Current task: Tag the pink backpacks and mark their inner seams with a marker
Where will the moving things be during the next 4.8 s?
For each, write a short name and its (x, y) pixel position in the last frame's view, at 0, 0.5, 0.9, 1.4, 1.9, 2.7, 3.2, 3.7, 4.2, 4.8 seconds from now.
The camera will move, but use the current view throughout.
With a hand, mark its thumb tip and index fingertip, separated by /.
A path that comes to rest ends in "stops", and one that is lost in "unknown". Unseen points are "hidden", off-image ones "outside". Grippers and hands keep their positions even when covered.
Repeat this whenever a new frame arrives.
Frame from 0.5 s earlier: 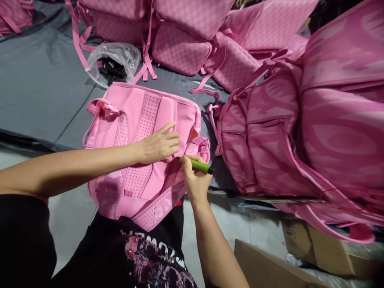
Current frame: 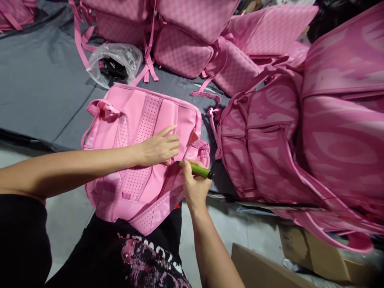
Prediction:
pink backpack with padded mesh back: (145, 154) (145, 157) (150, 167) (154, 228) (173, 224) (171, 209) (170, 196) (173, 190) (172, 188) (168, 184)
green marker with black end: (196, 170) (193, 167) (197, 173) (209, 226) (185, 236) (195, 190) (194, 177) (195, 178) (203, 177) (199, 180)
left hand: (174, 161)/(171, 152) (174, 161)/(172, 151) (170, 147)/(172, 144) (178, 201)/(175, 183) (166, 157)/(190, 123) (168, 156)/(202, 130) (168, 145)/(187, 121) stops
right hand: (183, 160)/(182, 161) (182, 160)/(181, 161) (180, 168)/(184, 162) (183, 206)/(183, 187) (168, 208)/(161, 200) (184, 191)/(177, 179) (186, 176)/(177, 166) (189, 177)/(179, 166) (195, 177)/(183, 168) (196, 178)/(183, 167)

